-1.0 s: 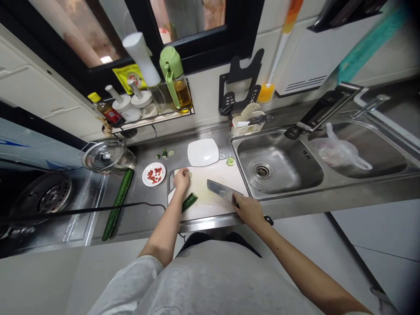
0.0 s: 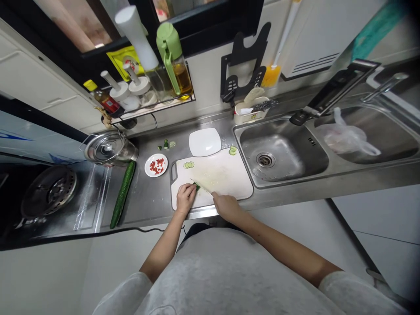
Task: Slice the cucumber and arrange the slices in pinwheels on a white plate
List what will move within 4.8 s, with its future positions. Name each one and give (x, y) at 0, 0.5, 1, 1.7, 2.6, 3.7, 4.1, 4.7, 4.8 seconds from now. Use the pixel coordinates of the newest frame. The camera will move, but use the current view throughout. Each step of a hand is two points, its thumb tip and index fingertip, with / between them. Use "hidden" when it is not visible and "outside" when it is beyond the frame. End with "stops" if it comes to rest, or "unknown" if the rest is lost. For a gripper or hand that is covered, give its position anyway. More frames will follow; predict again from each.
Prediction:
kitchen knife with black handle: (207, 191) (207, 193) (205, 192) (204, 191) (203, 191) (214, 185) (221, 190) (229, 189) (230, 189)
thin cucumber slice: hidden hidden hidden hidden hidden (202, 177) (205, 180) (195, 166) (195, 165)
left hand: (194, 189)/(197, 186) (194, 188)/(196, 187) (195, 189)/(197, 188) (195, 189)/(196, 188) (195, 189)/(197, 188) (190, 183)/(188, 179) (205, 181)/(204, 177) (193, 165)/(193, 163) (192, 165)/(192, 162)
right hand: (215, 199)/(215, 198) (219, 202)/(214, 200) (216, 201)/(212, 200) (213, 200)/(209, 199) (211, 198)/(207, 198) (220, 196)/(219, 184) (226, 200)/(223, 187) (234, 200)/(234, 188) (234, 200)/(234, 189)

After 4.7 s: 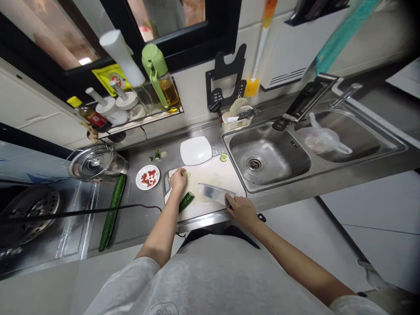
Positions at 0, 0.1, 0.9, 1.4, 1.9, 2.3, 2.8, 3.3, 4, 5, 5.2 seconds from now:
kitchen knife with black handle: (222, 196) (223, 195) (204, 201) (199, 200) (199, 200) (198, 200) (200, 200) (198, 200) (196, 198) (211, 198) (212, 195)
left hand: (185, 174)/(186, 172) (184, 174)/(185, 171) (189, 200)/(191, 196) (187, 197)/(188, 195) (188, 197)/(189, 196) (188, 197)/(189, 197) (188, 197)/(189, 197) (188, 197)/(189, 196) (188, 197)/(189, 196) (188, 196)/(188, 194) (185, 193)/(185, 189)
right hand: (228, 207)/(227, 195) (228, 207)/(227, 195) (209, 209)/(210, 208) (209, 209)/(207, 209) (209, 210)/(205, 208) (208, 214)/(204, 208) (210, 213)/(205, 209) (208, 209)/(204, 208) (205, 208)/(203, 207) (216, 201)/(216, 201) (221, 200)/(218, 197)

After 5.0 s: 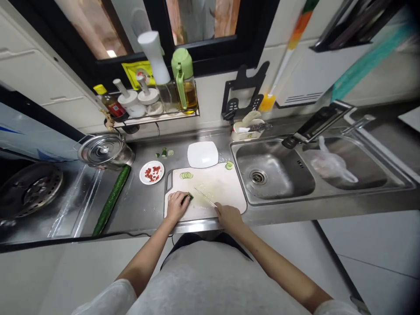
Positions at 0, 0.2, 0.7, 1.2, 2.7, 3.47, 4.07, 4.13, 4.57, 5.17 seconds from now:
kitchen knife with black handle: (212, 203) (214, 201) (219, 201) (219, 205) (207, 201) (200, 203) stops
short cut piece of cucumber: (186, 198) (185, 199) (185, 199) (185, 199) (188, 208) (187, 204) (187, 200) (187, 200) (186, 196) (187, 195)
thin cucumber slice: hidden (201, 194) (201, 196) (192, 179) (191, 176) stops
left hand: (189, 198)/(189, 195) (187, 194)/(187, 190) (202, 197)/(200, 193) (189, 180)/(190, 178) (189, 200)/(191, 196) stops
right hand: (217, 208)/(216, 207) (222, 207)/(219, 204) (228, 204)/(224, 194) (230, 210)/(227, 201) (214, 207)/(212, 205) (209, 212)/(206, 211) (208, 216)/(203, 214) stops

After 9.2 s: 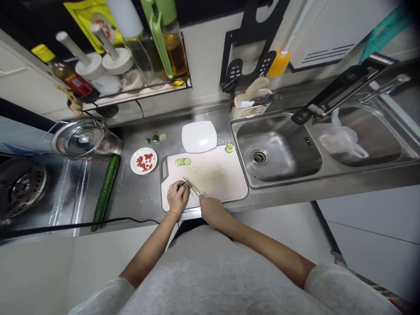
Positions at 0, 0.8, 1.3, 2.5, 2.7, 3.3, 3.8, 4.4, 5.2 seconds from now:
kitchen knife with black handle: (196, 191) (197, 189) (198, 189) (222, 189) (225, 187) (231, 184) (225, 186) (202, 194) (199, 195)
short cut piece of cucumber: (183, 187) (183, 185) (182, 186) (164, 205) (164, 205) (164, 205) (164, 205) (161, 205) (174, 197)
thin cucumber slice: hidden hidden hidden (200, 173) (199, 171) (190, 162) stops
left hand: (187, 187)/(187, 186) (187, 187)/(188, 185) (186, 187)/(188, 184) (197, 172)/(196, 174) (198, 171)/(195, 171) (187, 162)/(189, 158) (184, 169)/(185, 168) (185, 189)/(188, 184) (186, 188)/(188, 184)
right hand: (205, 205)/(200, 202) (207, 204)/(202, 201) (206, 202)/(203, 200) (225, 196)/(228, 199) (227, 194)/(231, 196) (232, 190)/(233, 191) (227, 192)/(228, 195) (207, 203)/(208, 202) (207, 207)/(204, 204)

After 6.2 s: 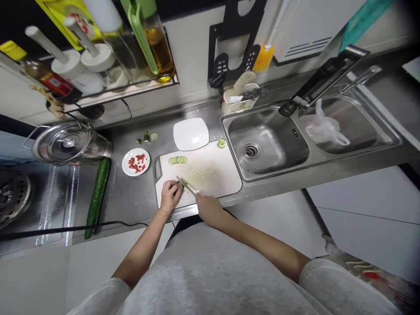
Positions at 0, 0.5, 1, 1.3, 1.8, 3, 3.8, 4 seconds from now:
kitchen knife with black handle: (192, 190) (193, 190) (193, 189) (194, 190) (195, 191) (208, 184) (214, 187) (215, 187)
thin cucumber slice: hidden hidden hidden hidden hidden (193, 176) (196, 176) (189, 165)
left hand: (181, 187)/(182, 186) (181, 187)/(182, 186) (181, 187)/(183, 185) (181, 187)/(183, 184) (181, 187)/(183, 184) (177, 181)/(177, 176) (193, 175)/(192, 176) (189, 165)/(188, 166)
right hand: (203, 203)/(198, 201) (203, 203)/(198, 201) (203, 203)/(198, 200) (204, 202)/(199, 200) (204, 203)/(199, 200) (216, 194)/(214, 184) (223, 199)/(221, 186) (225, 198)/(222, 185)

